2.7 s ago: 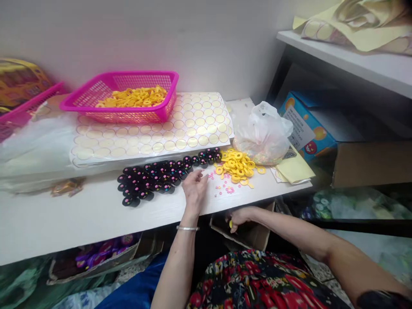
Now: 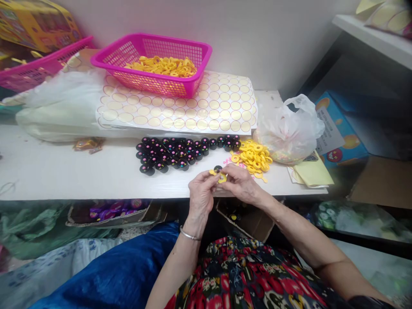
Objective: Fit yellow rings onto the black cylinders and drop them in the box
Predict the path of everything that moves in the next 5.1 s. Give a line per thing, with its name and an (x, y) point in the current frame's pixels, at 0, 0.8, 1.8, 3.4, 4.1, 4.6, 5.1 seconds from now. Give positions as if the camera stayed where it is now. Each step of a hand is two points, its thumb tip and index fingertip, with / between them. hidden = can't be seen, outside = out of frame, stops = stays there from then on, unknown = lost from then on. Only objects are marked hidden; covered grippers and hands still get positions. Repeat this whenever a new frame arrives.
black cylinder: (218, 170) (219, 170) (220, 172) (237, 203) (242, 207) (238, 213) hidden
yellow ring: (221, 179) (219, 168) (221, 173) (241, 202) (245, 207) (238, 215) hidden
right hand: (219, 182)/(220, 180) (218, 171)/(219, 171) (219, 163)/(219, 169) (244, 215)/(230, 202) (248, 213)/(234, 205) (238, 218)/(237, 214) unknown

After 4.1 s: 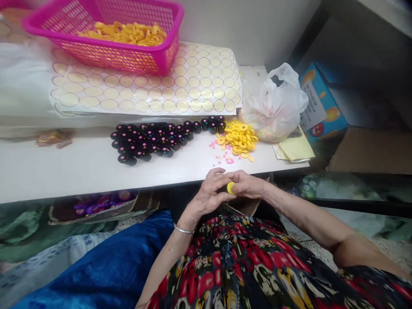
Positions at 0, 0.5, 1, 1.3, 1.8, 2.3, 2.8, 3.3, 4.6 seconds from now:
yellow ring: (230, 187) (227, 196) hidden hidden hidden hidden hidden hidden hidden
black cylinder: hidden hidden (161, 150) (163, 151) (166, 157) (167, 157) (167, 158) (167, 157) (197, 159)
left hand: (236, 198)/(237, 187) (173, 160)/(170, 159) (170, 149)/(167, 154) (169, 152)/(169, 156) (172, 158)/(167, 156) (171, 159)/(170, 160) (171, 159)/(171, 161) (171, 159)/(170, 162) (202, 164)/(197, 159)
right hand: (231, 192)/(219, 186) (227, 199)/(226, 195) unknown

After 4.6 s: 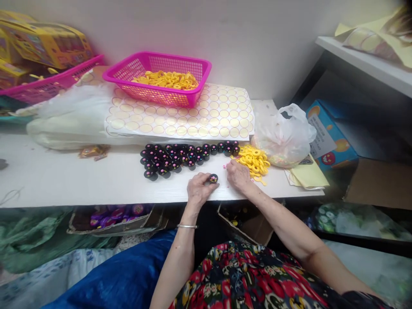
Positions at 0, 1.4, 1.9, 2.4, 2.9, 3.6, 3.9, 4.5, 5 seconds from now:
yellow ring: hidden (249, 154) (213, 180) (215, 184) (217, 189) (216, 179) (217, 177) (218, 181) (217, 181)
left hand: (217, 184)/(213, 178) (214, 186)/(212, 176) (213, 181)/(210, 179) (212, 182)/(210, 180) (218, 188)/(215, 188) (214, 174)/(216, 176) stops
right hand: (230, 169)/(229, 171) (250, 156)/(248, 157) (220, 195)/(217, 189) (216, 189)/(212, 184) (217, 194)/(213, 184) (216, 182)/(216, 182) (213, 180)/(214, 182) (214, 172)/(215, 177) (215, 173)/(216, 178)

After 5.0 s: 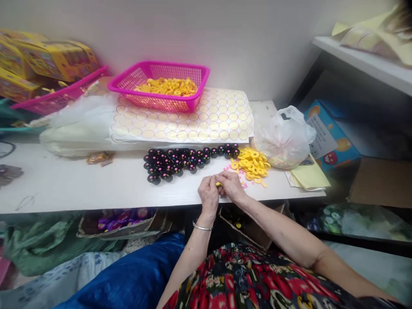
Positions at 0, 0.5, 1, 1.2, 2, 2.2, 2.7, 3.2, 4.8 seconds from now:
black cylinder: (218, 185) (218, 187) (220, 186) (223, 195) (242, 208) (246, 211) (242, 219) hidden hidden
yellow ring: (218, 184) (218, 185) (221, 184) (224, 192) (251, 209) (248, 210) hidden hidden hidden
black cylinder: hidden hidden hidden hidden hidden hidden hidden (200, 171) (219, 180)
left hand: (215, 177)/(218, 180) (216, 175)/(218, 180) (229, 192)/(224, 181) (234, 200)/(228, 190) (252, 216)/(251, 209) (253, 216)/(252, 210) (197, 176)/(191, 177) (205, 173)/(201, 176) (216, 174)/(217, 175)
right hand: (215, 175)/(217, 180) (216, 176)/(216, 181) (221, 177)/(221, 183) (238, 189)/(228, 188) (247, 218)/(241, 201) (247, 213)/(238, 199) (242, 223)/(242, 221) (246, 225)/(250, 224) (220, 181)/(221, 181)

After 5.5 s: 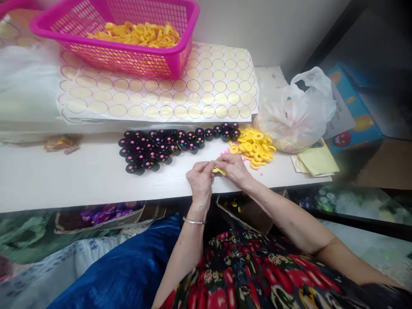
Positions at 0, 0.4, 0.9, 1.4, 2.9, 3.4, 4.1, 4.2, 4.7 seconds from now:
black cylinder: (216, 169) (215, 172) (228, 194) hidden hidden (260, 207) (253, 206) stops
yellow ring: (218, 170) (215, 169) (228, 192) (241, 206) (256, 188) (269, 209) (261, 206) (262, 209) (260, 217)
left hand: (215, 163)/(214, 164) (225, 179)/(217, 164) (233, 199)/(231, 186) (241, 215)/(244, 204) (263, 203)/(260, 190) (261, 211)/(271, 203) (252, 208)/(268, 196) (253, 209)/(267, 202) (255, 220)/(256, 195)
right hand: (216, 163)/(216, 168) (215, 164)/(216, 170) (235, 196)/(224, 185) (237, 214)/(231, 206) (255, 200)/(249, 192) (275, 217)/(253, 202) (258, 225)/(255, 198) (263, 233)/(256, 196) (260, 235)/(250, 195)

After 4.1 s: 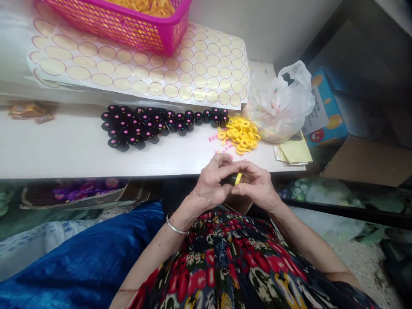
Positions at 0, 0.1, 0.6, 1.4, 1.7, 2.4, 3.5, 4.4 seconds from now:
black cylinder: (231, 179) (233, 180) (232, 180) (227, 182) (229, 180) (224, 177) stops
yellow ring: (238, 179) (238, 181) (236, 187) (228, 190) (231, 187) (233, 176) stops
left hand: (230, 182)/(245, 170) (231, 183)/(244, 175) (232, 191)/(234, 167) (238, 193)/(230, 177) (231, 190)/(231, 178) (233, 187)/(230, 176) (232, 186)/(227, 175) (230, 183)/(227, 177)
right hand: (233, 193)/(234, 172) (236, 199)/(235, 169) (233, 200)/(229, 169) (225, 195)/(223, 177) (227, 192)/(225, 175) (235, 180)/(232, 170) (231, 183)/(225, 171) (232, 174)/(227, 180)

